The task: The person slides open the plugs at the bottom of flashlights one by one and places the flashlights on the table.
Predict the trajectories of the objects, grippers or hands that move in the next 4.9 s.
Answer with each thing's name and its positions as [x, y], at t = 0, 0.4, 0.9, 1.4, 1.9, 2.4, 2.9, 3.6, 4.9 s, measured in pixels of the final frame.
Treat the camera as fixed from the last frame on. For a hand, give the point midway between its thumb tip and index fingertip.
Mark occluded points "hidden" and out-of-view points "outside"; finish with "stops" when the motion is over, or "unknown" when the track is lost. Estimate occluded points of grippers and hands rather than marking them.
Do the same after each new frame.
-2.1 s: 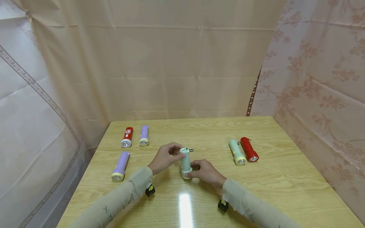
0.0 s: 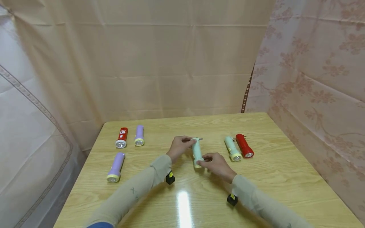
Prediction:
mint green flashlight: [197, 153] [202, 151] [207, 149] [212, 150] [216, 151] stops
left hand: [196, 139] [202, 137] [206, 137] [211, 137] [214, 138] [214, 140] [215, 142] [209, 144] [184, 160]
right hand: [199, 160] [205, 157] [211, 155] [216, 156] [218, 156] [219, 153] [220, 153] [218, 152] [195, 165]

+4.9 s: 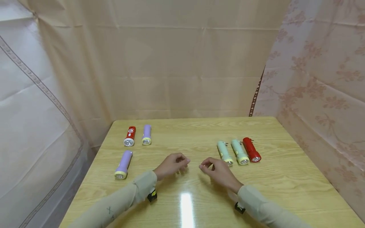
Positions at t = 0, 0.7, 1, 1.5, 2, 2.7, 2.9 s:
left hand: [189, 161] [179, 152] [168, 142] [157, 133] [151, 128] [149, 125] [148, 125]
right hand: [201, 167] [194, 166] [189, 162] [179, 156] [172, 151] [160, 145] [159, 144]

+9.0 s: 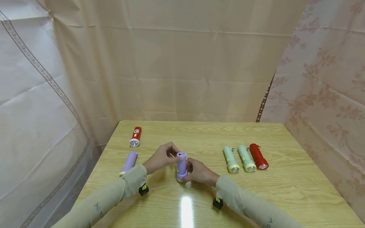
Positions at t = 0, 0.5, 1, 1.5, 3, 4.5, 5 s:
left hand: [182, 156] [183, 164] [183, 166] [182, 161] [183, 162] [182, 165] [182, 166]

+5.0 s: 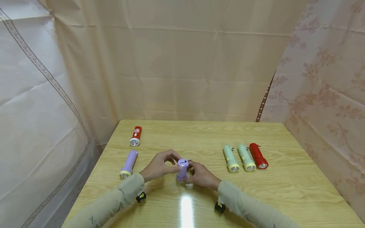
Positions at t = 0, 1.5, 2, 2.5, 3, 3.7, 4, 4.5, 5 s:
purple flashlight: [182, 171] [185, 166] [187, 165] [196, 163] [206, 161] [211, 159] stops
left hand: [182, 165] [185, 152] [187, 151] [196, 149] [204, 147] [210, 147] [210, 147] [211, 149] [211, 150]
right hand: [181, 174] [185, 174] [189, 173] [197, 170] [208, 167] [213, 165] stops

